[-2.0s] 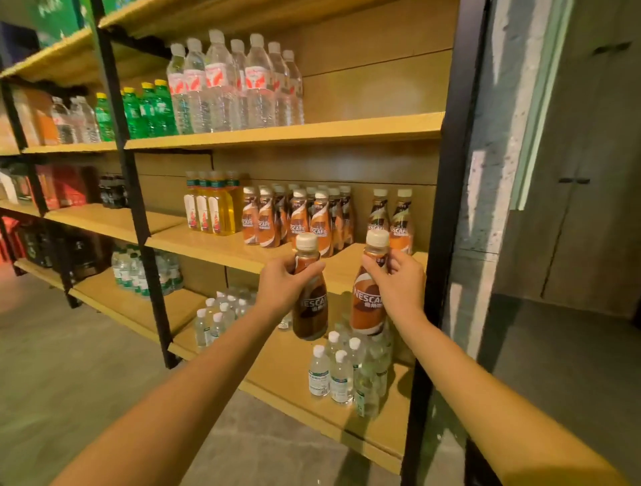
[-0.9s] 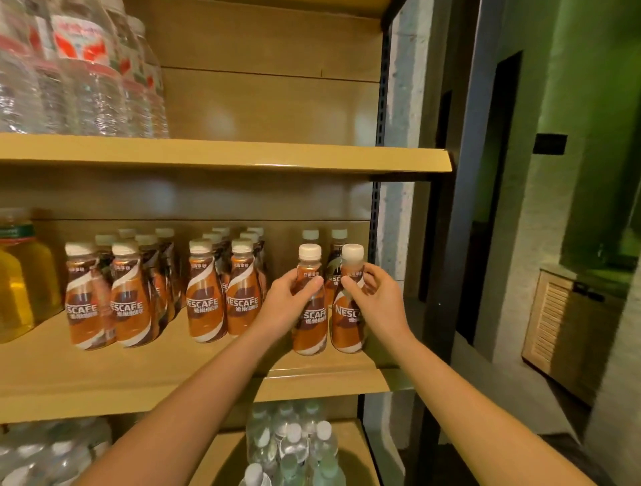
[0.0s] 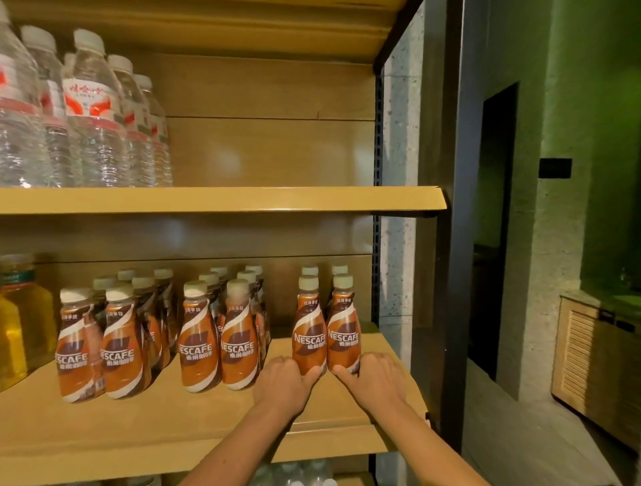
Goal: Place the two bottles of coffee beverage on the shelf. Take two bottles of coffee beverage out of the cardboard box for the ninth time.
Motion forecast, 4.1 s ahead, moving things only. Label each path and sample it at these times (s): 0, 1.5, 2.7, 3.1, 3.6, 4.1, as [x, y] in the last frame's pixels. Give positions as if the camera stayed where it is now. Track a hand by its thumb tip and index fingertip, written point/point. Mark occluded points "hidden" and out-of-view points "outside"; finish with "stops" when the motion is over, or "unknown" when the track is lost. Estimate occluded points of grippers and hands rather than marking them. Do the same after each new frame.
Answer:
left hand: [318, 361]/[298, 369] outside outside outside outside outside
right hand: [332, 364]/[352, 373] outside outside unknown

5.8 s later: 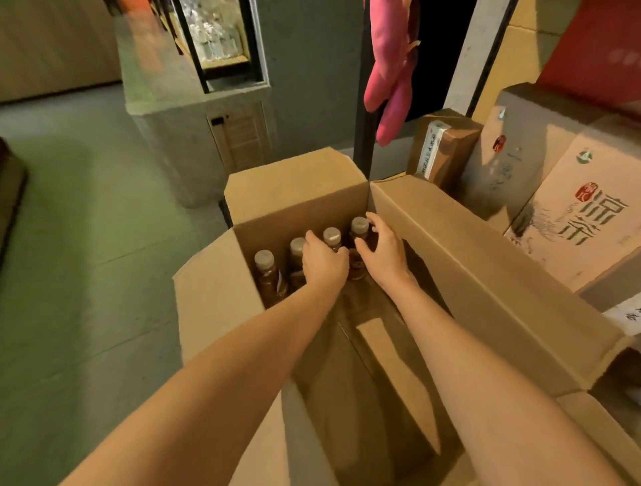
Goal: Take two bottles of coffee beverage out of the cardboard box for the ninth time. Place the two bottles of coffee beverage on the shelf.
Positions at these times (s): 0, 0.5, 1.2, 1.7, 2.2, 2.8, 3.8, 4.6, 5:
Nescafe coffee bottle: [333, 251] [330, 249] [335, 237] [151, 107] outside outside outside outside outside
Nescafe coffee bottle: [359, 246] [358, 242] [365, 223] [211, 83] outside outside outside outside outside
left hand: [342, 247]/[305, 228] [341, 244]/[318, 241] [345, 232]/[324, 219] [146, 57]/[147, 54] outside outside outside outside outside
right hand: [354, 236]/[365, 210] [349, 239]/[362, 227] [354, 216]/[366, 209] [170, 36]/[192, 26] outside outside outside outside outside

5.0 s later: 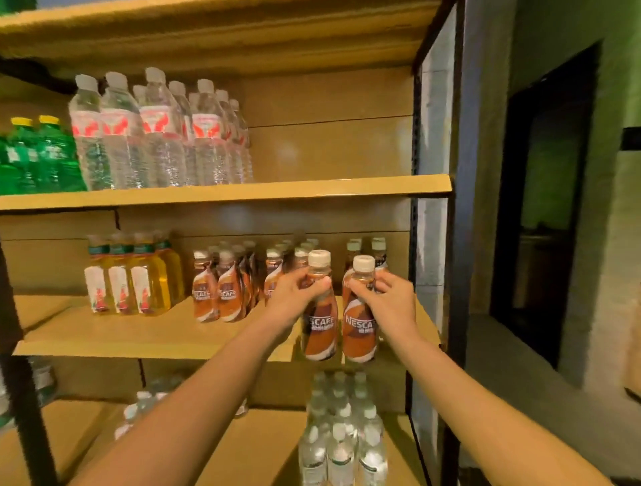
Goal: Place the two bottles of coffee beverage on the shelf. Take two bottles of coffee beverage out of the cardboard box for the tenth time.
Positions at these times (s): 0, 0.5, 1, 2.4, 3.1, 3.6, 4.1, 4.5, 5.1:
Nescafe coffee bottle: [319, 307] [348, 291] [353, 288] [353, 280] hidden hidden hidden hidden hidden
Nescafe coffee bottle: [360, 311] [381, 289] [380, 289] [379, 280] hidden hidden hidden hidden hidden
left hand: [329, 279]/[326, 273] [356, 269]/[358, 264] [363, 278]/[357, 266] [363, 311]/[349, 305] outside unknown
right hand: [346, 281]/[362, 272] [375, 262]/[384, 256] [370, 275]/[387, 264] [372, 310]/[383, 305] outside unknown

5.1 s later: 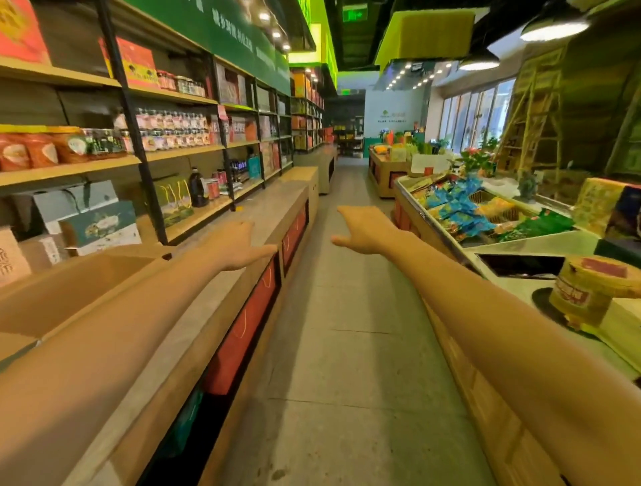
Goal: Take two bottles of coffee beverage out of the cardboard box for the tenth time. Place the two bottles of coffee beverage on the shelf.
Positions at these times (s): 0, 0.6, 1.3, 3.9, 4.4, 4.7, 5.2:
Nescafe coffee bottle: hidden hidden hidden [64, 357] [35, 258] [87, 253] [222, 328]
Nescafe coffee bottle: hidden hidden hidden [43, 356] [23, 256] [55, 242] [142, 352]
left hand: [277, 245]/[251, 221] [233, 194]/[217, 184] [148, 202]/[126, 199] [59, 350]/[61, 364] [17, 249]/[22, 250] [58, 234]/[56, 238] [179, 305]/[189, 304]
right hand: [325, 238]/[333, 212] [257, 194]/[260, 180] [160, 197]/[149, 186] [49, 352]/[29, 363] [19, 248]/outside [47, 227]/[39, 233] [141, 323]/[120, 355]

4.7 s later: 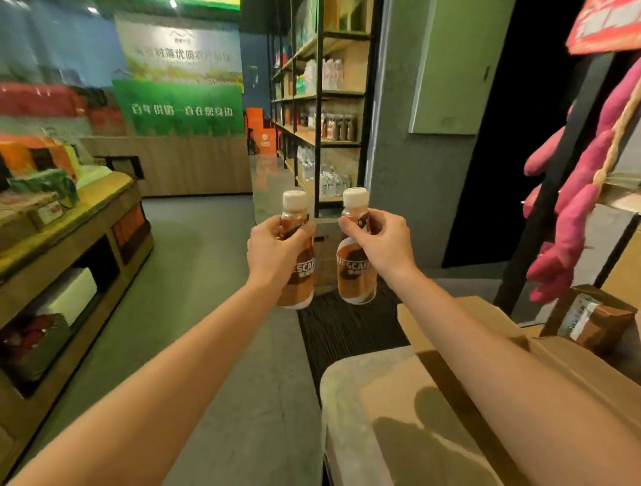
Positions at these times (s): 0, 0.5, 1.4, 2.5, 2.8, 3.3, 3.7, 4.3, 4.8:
Nescafe coffee bottle: [295, 251] [89, 215] [145, 156] [232, 137] [260, 134] [296, 127] [310, 129] [321, 129] [329, 133]
Nescafe coffee bottle: [356, 248] [147, 219] [168, 157] [246, 138] [270, 136] [301, 128] [315, 129] [324, 130] [331, 133]
left hand: [316, 224]/[311, 223] [103, 188]/[96, 186] [148, 143]/[148, 143] [235, 129]/[236, 130] [263, 128]/[263, 128] [298, 121]/[299, 121] [312, 122]/[315, 121] [322, 123]/[325, 122] [322, 138]/[329, 142]
right hand: [343, 222]/[346, 225] [128, 191]/[138, 196] [161, 143]/[164, 146] [245, 130]/[247, 131] [270, 129]/[271, 130] [301, 121]/[305, 121] [316, 121]/[319, 121] [325, 124]/[328, 123] [324, 139]/[328, 145]

